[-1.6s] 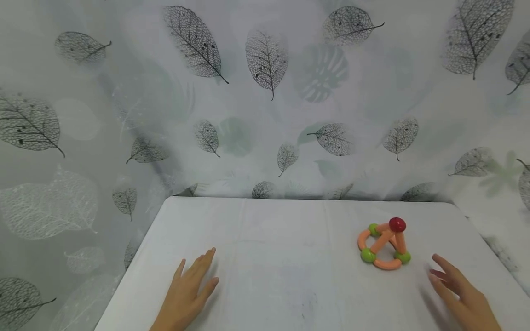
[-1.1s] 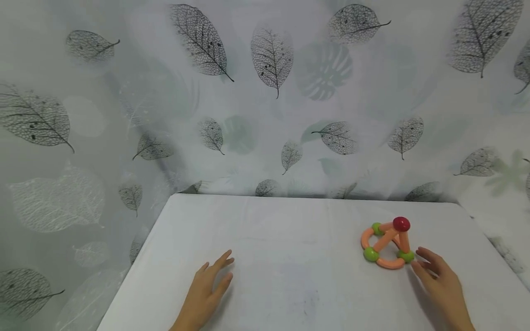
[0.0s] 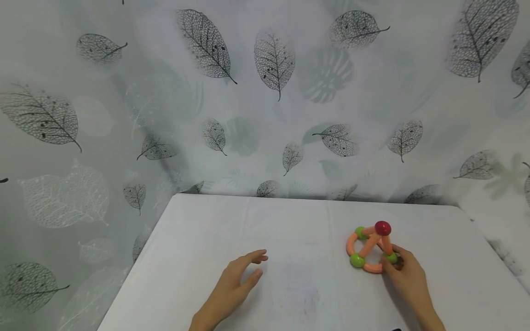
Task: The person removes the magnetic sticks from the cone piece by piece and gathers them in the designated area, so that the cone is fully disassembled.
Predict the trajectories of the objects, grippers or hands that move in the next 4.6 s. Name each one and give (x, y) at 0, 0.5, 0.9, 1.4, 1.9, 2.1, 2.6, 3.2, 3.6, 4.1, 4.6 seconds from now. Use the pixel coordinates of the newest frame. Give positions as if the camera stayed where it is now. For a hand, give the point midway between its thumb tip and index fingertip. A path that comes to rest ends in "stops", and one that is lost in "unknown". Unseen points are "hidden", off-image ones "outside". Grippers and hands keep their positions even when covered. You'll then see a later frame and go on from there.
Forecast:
orange ring with three green balls: (372, 252) (356, 256) (344, 258) (326, 264) (312, 271) (307, 274) (301, 281) stops
red magnetic ball: (383, 228) (367, 233) (352, 236) (334, 242) (318, 250) (311, 253) (303, 258) stops
straight orange magnetic stick: (387, 244) (372, 248) (358, 249) (341, 252) (324, 256) hidden hidden hidden hidden hidden hidden
straight orange magnetic stick: (369, 245) (356, 251) (343, 256) (329, 262) (317, 271) (312, 274) (306, 280) stops
straight orange magnetic stick: (370, 231) (354, 236) (340, 239) (321, 245) (305, 254) (298, 258) (290, 265) stops
left hand: (266, 261) (284, 259) (288, 257) (290, 259) (288, 259) (289, 259) (293, 267) stops
right hand: (391, 253) (375, 256) (360, 257) (341, 256) (323, 259) (319, 260) (313, 261) (322, 247) (311, 254) (301, 261) (302, 263)

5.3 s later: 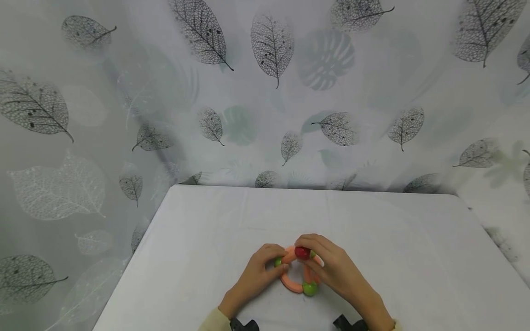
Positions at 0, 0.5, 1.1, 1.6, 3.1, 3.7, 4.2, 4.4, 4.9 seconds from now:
red magnetic ball: (302, 251) (307, 251) (316, 244) (329, 232) (335, 234) stops
straight orange magnetic stick: hidden hidden (308, 250) (308, 250) (305, 248) (304, 246) (301, 244) stops
straight orange magnetic stick: (307, 271) (308, 270) (308, 267) (308, 266) (308, 266) (307, 266) (304, 262) stops
right hand: (301, 256) (305, 255) (312, 247) (326, 234) (337, 235) (337, 235) (339, 232) (340, 230) (326, 232)

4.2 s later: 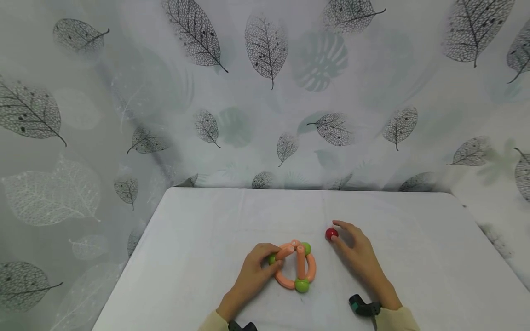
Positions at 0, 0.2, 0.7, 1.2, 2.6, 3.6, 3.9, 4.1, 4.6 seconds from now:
straight orange magnetic stick: (298, 245) (297, 244) (297, 244) (297, 244) (309, 240) (331, 222) (353, 219) (362, 220) (358, 228)
right hand: (335, 232) (336, 229) (322, 232) (304, 247) (308, 249) (331, 229) (353, 222) (363, 220) (359, 228)

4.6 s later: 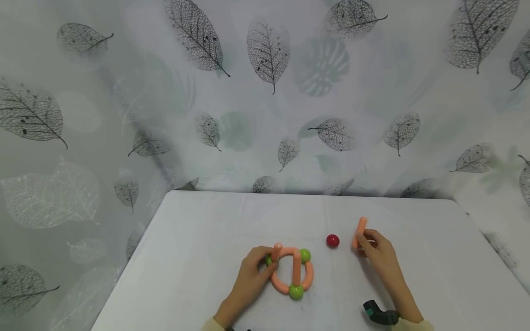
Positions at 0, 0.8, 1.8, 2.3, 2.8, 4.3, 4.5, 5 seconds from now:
orange ring with three green balls: (291, 271) (285, 263) (277, 255) (278, 254) (280, 253) (296, 259) stops
straight orange magnetic stick: (296, 268) (290, 259) (284, 251) (285, 247) (288, 246) (307, 249) stops
straight orange magnetic stick: (276, 252) (268, 245) (260, 241) (261, 242) (264, 245) (285, 257) stops
left hand: (280, 260) (272, 252) (265, 248) (266, 250) (270, 252) (290, 273) stops
right hand: (361, 233) (358, 234) (358, 236) (359, 232) (333, 234) (309, 255) stops

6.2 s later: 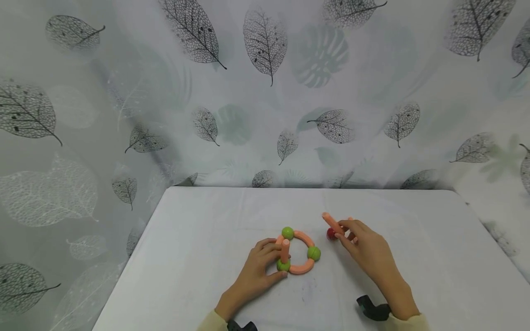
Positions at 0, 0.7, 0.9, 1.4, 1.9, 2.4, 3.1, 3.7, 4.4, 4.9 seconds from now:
orange ring with three green balls: (296, 252) (296, 252) (296, 252) (296, 251) (296, 251) (291, 250) (284, 247) (285, 248) stops
straight orange magnetic stick: (335, 225) (367, 222) (372, 225) (375, 227) (374, 231) stops
right hand: (340, 232) (377, 229) (382, 232) (385, 233) (385, 234) (384, 234) (383, 228) (357, 229) (298, 256) (291, 261)

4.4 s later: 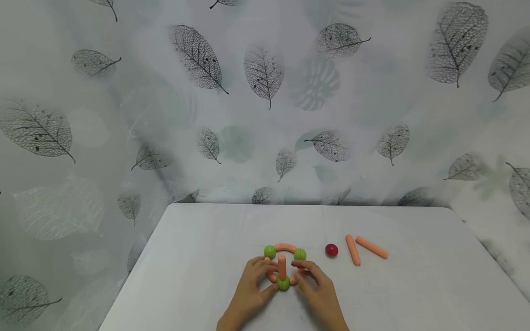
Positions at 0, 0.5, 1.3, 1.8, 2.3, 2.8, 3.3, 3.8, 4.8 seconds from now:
orange ring with three green balls: (285, 265) (284, 265) (285, 265) (284, 264) (284, 264) (284, 264) (280, 260) (271, 255) (270, 254)
straight orange magnetic stick: (282, 268) (285, 268) (285, 270) (286, 273) (288, 271) (291, 269) (307, 257) (311, 253) (314, 256)
left hand: (282, 281) (285, 284) (283, 281) (283, 281) (283, 281) (283, 281) (279, 277) (274, 272) (272, 272)
right hand: (296, 270) (289, 275) (286, 277) (287, 279) (286, 280) (291, 277) (306, 267) (316, 265) (321, 270)

